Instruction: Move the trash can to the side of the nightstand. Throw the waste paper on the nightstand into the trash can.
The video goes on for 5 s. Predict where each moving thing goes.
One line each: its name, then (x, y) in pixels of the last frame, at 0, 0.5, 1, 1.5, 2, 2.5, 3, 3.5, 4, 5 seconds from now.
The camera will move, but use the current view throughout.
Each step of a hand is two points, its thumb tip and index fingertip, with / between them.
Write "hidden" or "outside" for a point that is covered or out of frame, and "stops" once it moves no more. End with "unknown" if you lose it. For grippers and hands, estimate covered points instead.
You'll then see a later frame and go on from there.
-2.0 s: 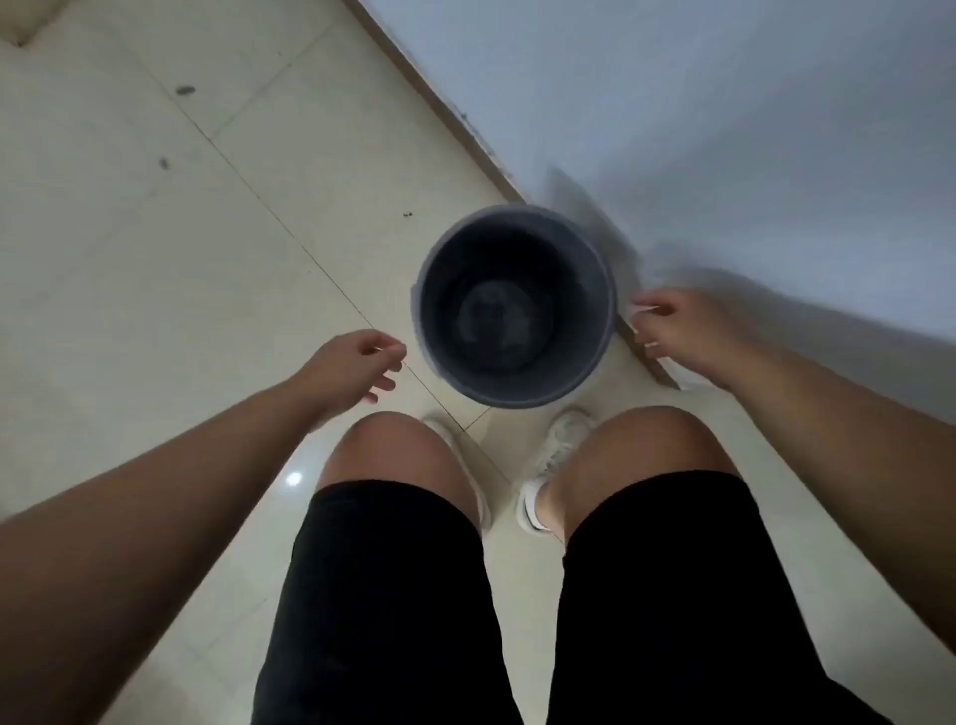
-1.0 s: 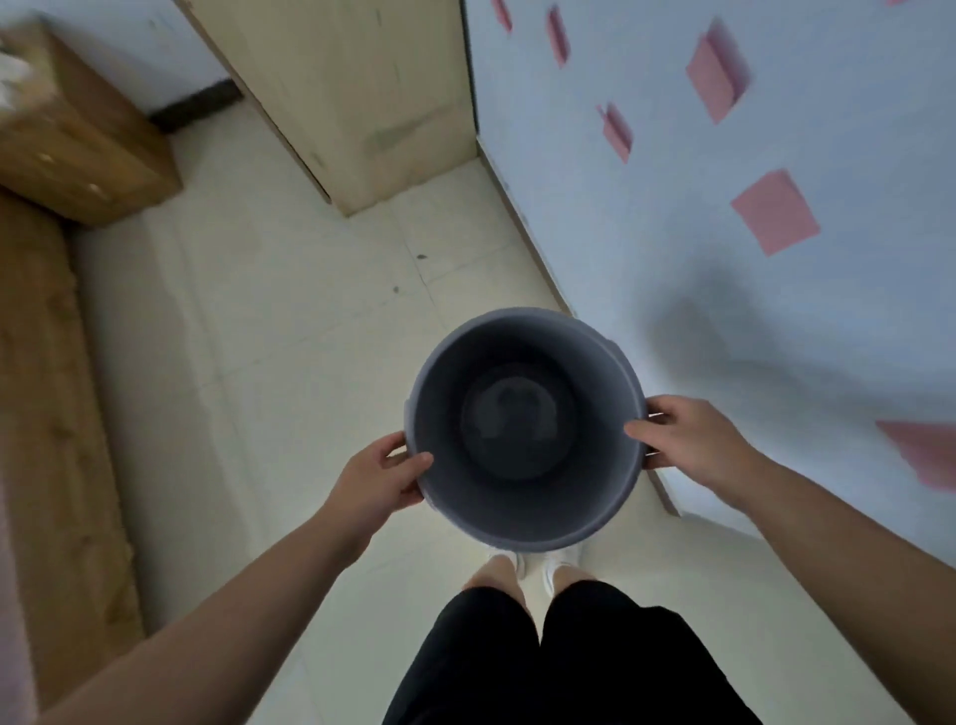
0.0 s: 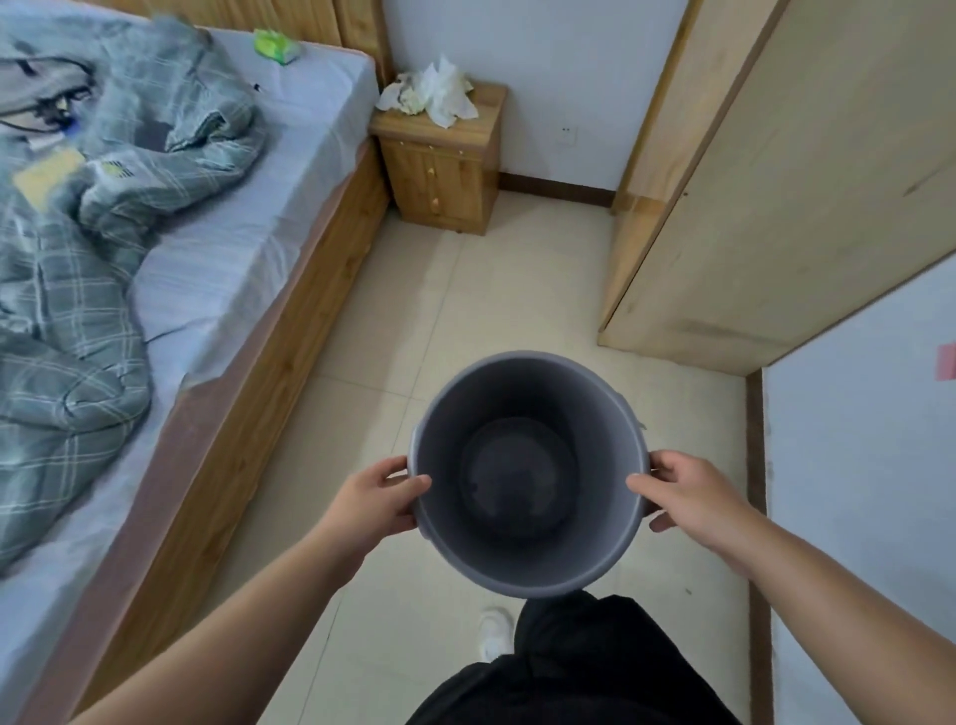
gray plastic trash can: (527, 474) (457, 277) (426, 155) (431, 97) (429, 155) (419, 217) stops
flat white tissue sheet: hidden hidden hidden hidden hidden hidden hidden hidden (424, 20) (438, 70)
curled white tissue: hidden hidden hidden hidden hidden hidden hidden hidden (428, 6) (436, 59)
left hand: (428, 476)/(422, 462) (374, 288)/(371, 285) (360, 157)/(358, 155) (375, 104)/(375, 100) (387, 165)/(388, 161) (386, 232)/(384, 231) (371, 147)/(375, 146) (333, 76)/(339, 79) (400, 62)/(402, 62) (438, 85)/(441, 83)
right hand: (631, 478)/(625, 472) (537, 268)/(536, 268) (492, 157)/(494, 159) (481, 91)/(492, 113) (472, 159)/(473, 160) (449, 215)/(455, 218) (460, 127)/(464, 129) (451, 45)/(454, 50) (465, 20)/(466, 22) (442, 62)/(442, 70)

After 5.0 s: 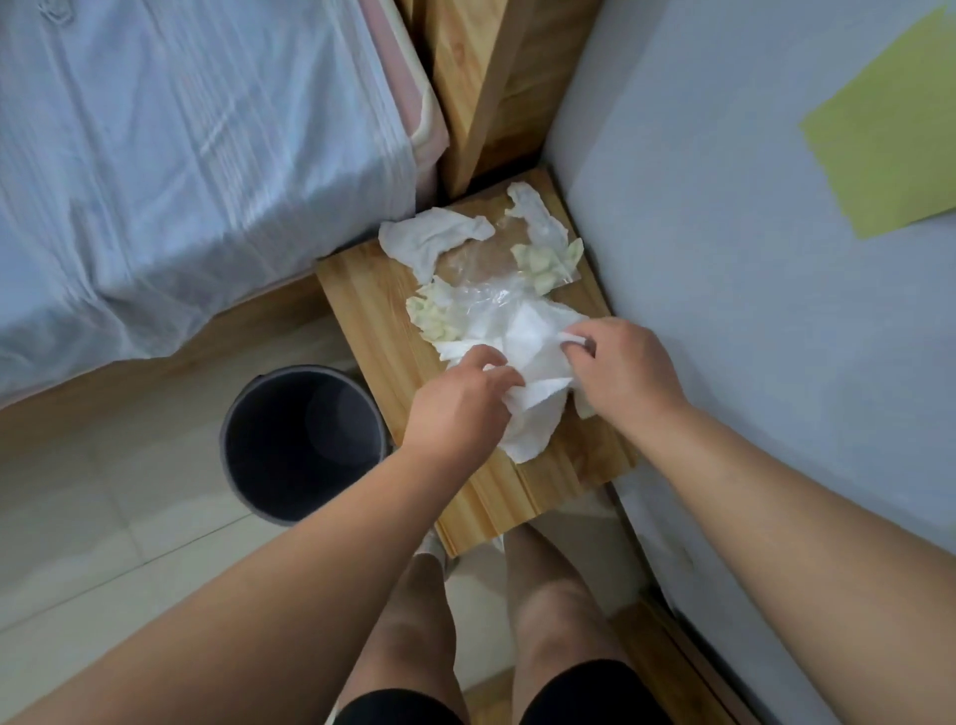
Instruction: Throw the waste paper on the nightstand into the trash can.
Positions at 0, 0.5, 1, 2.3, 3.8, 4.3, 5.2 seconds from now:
flat white tissue sheet: (515, 377) (486, 332) (224, 473) (291, 459) hidden hidden hidden
curled white tissue: (550, 336) (577, 231) (271, 404) (306, 394) hidden hidden hidden
wrinkled white tissue: (526, 431) (526, 431) (526, 431) (526, 431) (192, 479) (267, 461) (305, 411)
pointed white tissue: hidden hidden (495, 340) (495, 340) (222, 436) (295, 438) hidden
left hand: (491, 390)/(519, 373) (425, 362)/(465, 321) (197, 490)/(221, 488) (500, 399)/(467, 360) (201, 490)/(207, 479) (264, 478)/(269, 475) (441, 340)/(401, 288)
right hand: (570, 338)/(566, 334) (625, 261)/(640, 314) (313, 399)/(344, 434) (528, 349)/(534, 292) (267, 426)/(285, 452) (314, 449)/(327, 427) (494, 324)/(509, 293)

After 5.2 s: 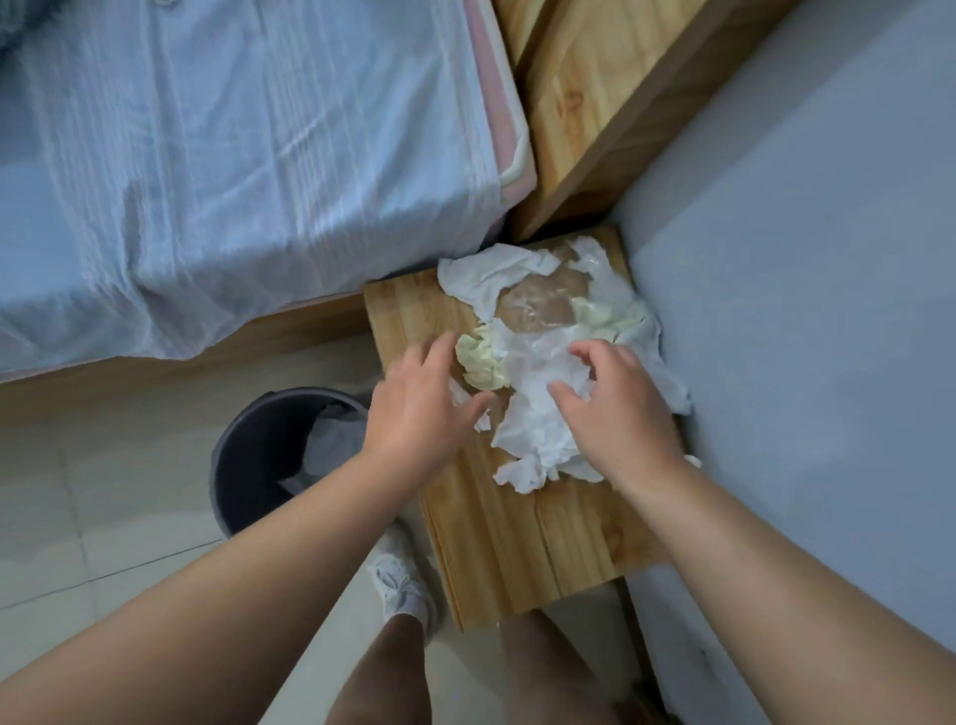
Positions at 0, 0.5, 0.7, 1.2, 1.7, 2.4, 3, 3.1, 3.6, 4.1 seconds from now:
pale green paper ball: (482, 357) (492, 348) (492, 358) (334, 441) (250, 518) hidden hidden hidden hidden hidden
small white tissue sheet: (538, 359) (544, 364) (545, 349) (448, 424) (279, 485) (310, 463) hidden hidden hidden hidden
twisted white tissue strip: (472, 407) (472, 407) (472, 407) (472, 407) (472, 407) (472, 407) (465, 408) (471, 422) (432, 430) (279, 507)
ragged white tissue: (541, 426) (541, 426) (541, 426) (541, 426) (541, 426) (541, 426) (548, 421) (546, 428) (585, 354) (321, 432)
left hand: (492, 388)/(456, 325) (497, 370)/(478, 312) (503, 380)/(478, 321) (361, 463)/(317, 415) (265, 521)/(243, 508) (324, 469)/(314, 447) (484, 436)/(475, 406) (475, 435)/(474, 420) (417, 419)/(425, 414) (259, 510)/(263, 504)
right hand: (555, 379)/(571, 349) (570, 389)/(563, 377) (569, 390)/(609, 423) (465, 428)/(504, 471) (319, 485)/(335, 508) (381, 486)/(374, 472) (584, 451)/(580, 407) (590, 438)/(581, 416) (609, 374)/(635, 421) (342, 422)/(376, 460)

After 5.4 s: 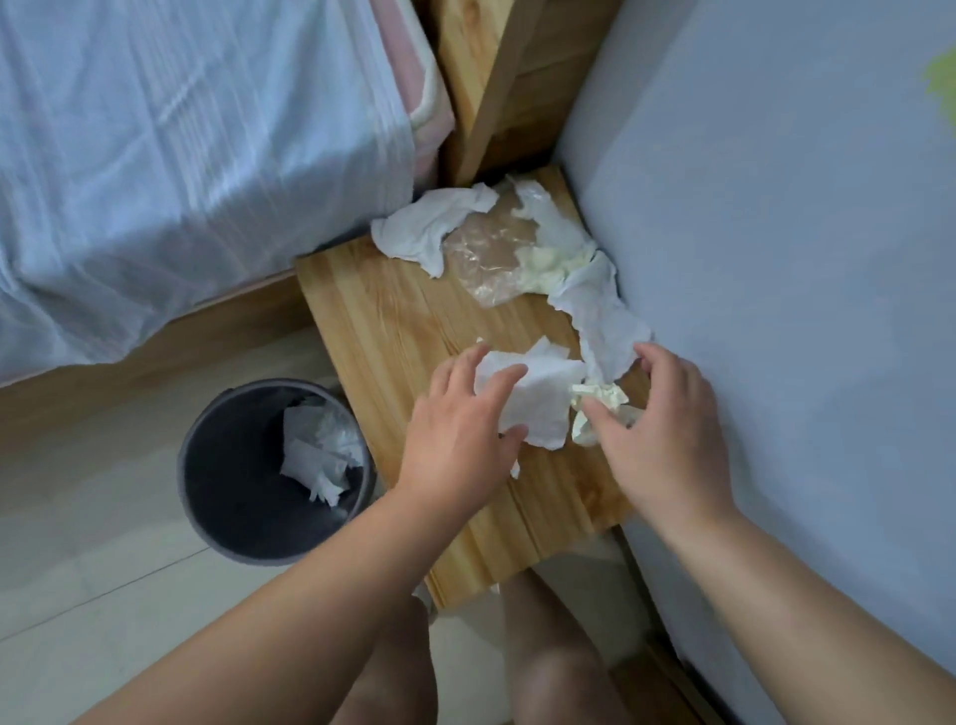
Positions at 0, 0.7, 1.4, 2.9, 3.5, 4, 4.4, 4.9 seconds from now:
white tissue piece: (535, 392) (527, 382) (210, 490) hidden (305, 421) hidden hidden hidden
crumpled pale green paper with tail: (600, 410) (591, 423) (280, 451) hidden hidden hidden hidden hidden
clear plastic bag: (497, 251) (497, 251) (497, 251) (497, 251) (498, 321) (272, 432) (198, 522) (231, 500)
long white tissue: (602, 315) (602, 315) (602, 315) (602, 315) (590, 365) (367, 380) (243, 481) (243, 481)
left hand: (524, 422)/(519, 359) (499, 389)/(499, 397) (200, 492)/(223, 503) (523, 309)/(511, 230) (484, 342)/(496, 348) (268, 466)/(268, 445) (203, 540)/(202, 523) (236, 526)/(219, 506)
right hand: (587, 401)/(638, 350) (604, 431)/(609, 431) (296, 443)/(320, 453) (561, 331)/(611, 293) (604, 378)/(604, 384) (387, 409)/(384, 428) (269, 489)/(288, 510) (282, 480)/(282, 479)

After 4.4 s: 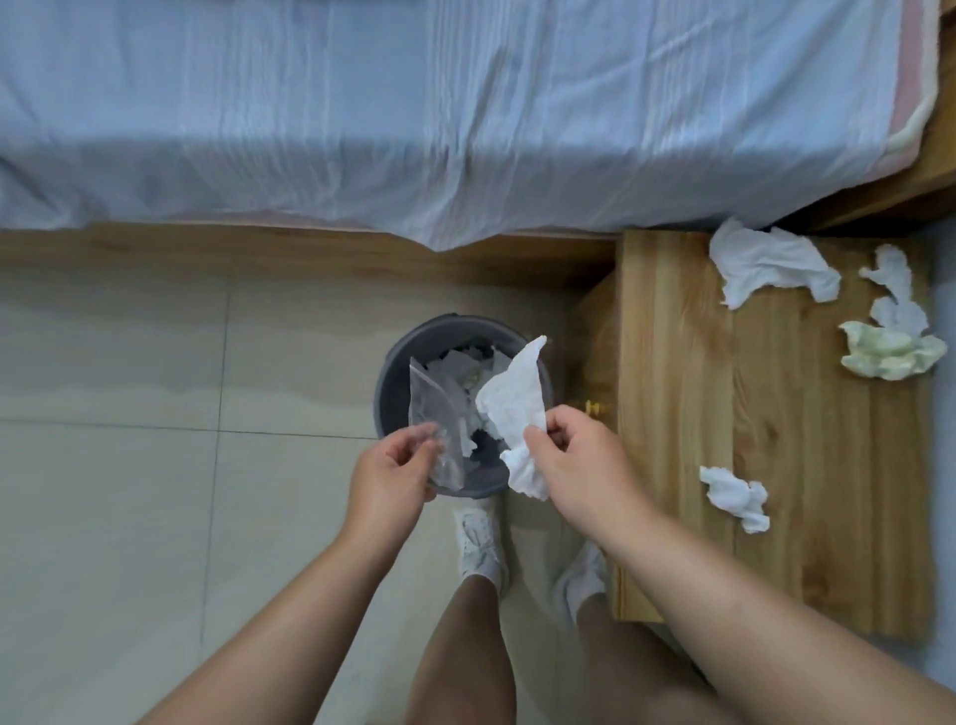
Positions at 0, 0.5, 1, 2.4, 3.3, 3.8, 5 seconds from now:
long white tissue: (517, 410) (478, 406) hidden hidden hidden hidden hidden
small white tissue wad: (735, 498) (735, 498) (735, 498) (536, 414) hidden hidden hidden
crumpled pale green paper: (890, 351) (890, 351) (890, 351) (655, 411) (512, 416) hidden hidden
crumpled white tissue: (768, 262) (768, 262) (768, 262) (768, 262) (768, 262) (768, 262) (511, 394)
narrow crumpled white tissue: (893, 290) (893, 290) (893, 290) (893, 290) (893, 290) (893, 290) (592, 366)
left hand: (433, 441)/(441, 426) (447, 441)/(426, 414) (675, 437)/(673, 411) (532, 419)/(547, 443) (495, 416)/(471, 398) (802, 312)/(807, 247) (503, 388)/(512, 382)
right hand: (532, 428)/(540, 455) (517, 422)/(511, 420) (790, 423)/(779, 429) (639, 429)/(656, 394) (575, 409)/(575, 377) (917, 322)/(946, 285) (594, 368)/(590, 369)

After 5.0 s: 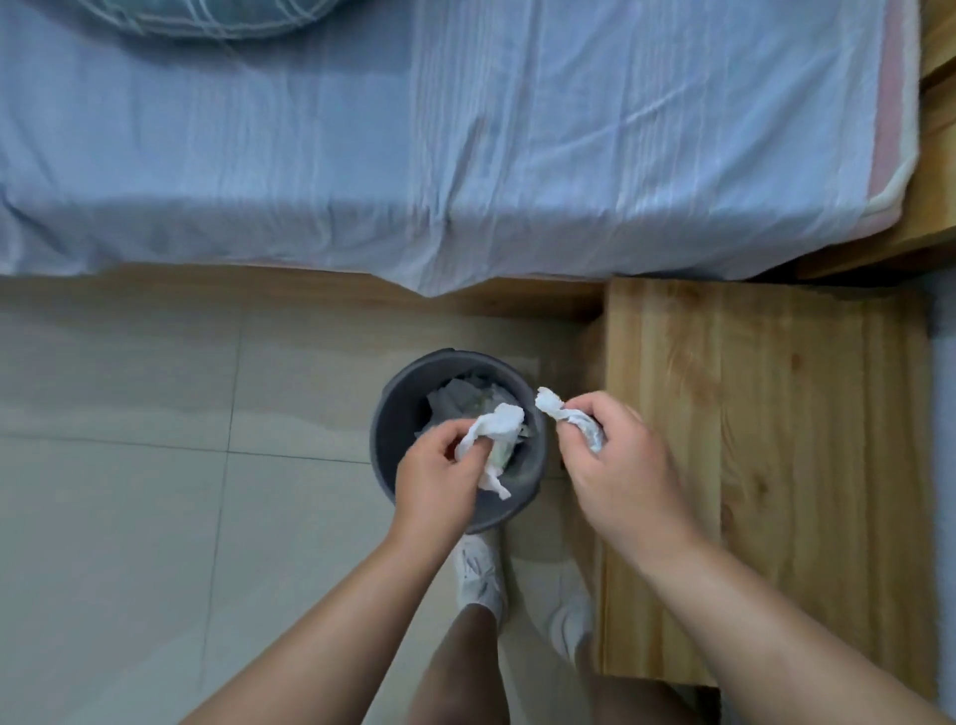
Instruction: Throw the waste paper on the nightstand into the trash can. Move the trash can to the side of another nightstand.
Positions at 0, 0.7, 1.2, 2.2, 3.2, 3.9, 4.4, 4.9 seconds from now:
gray plastic trash can: (459, 439) (459, 439) (454, 441) outside hidden hidden hidden hidden
crumpled white tissue: (494, 439) (441, 460) hidden hidden hidden hidden hidden hidden
narrow crumpled white tissue: (571, 417) (469, 432) hidden hidden hidden hidden hidden hidden
left hand: (486, 433)/(494, 429) (397, 456)/(399, 452) (392, 480)/(373, 460) outside unknown
right hand: (572, 420)/(568, 421) (494, 468)/(504, 436) (510, 430)/(541, 403) (98, 593)/(55, 467) unknown

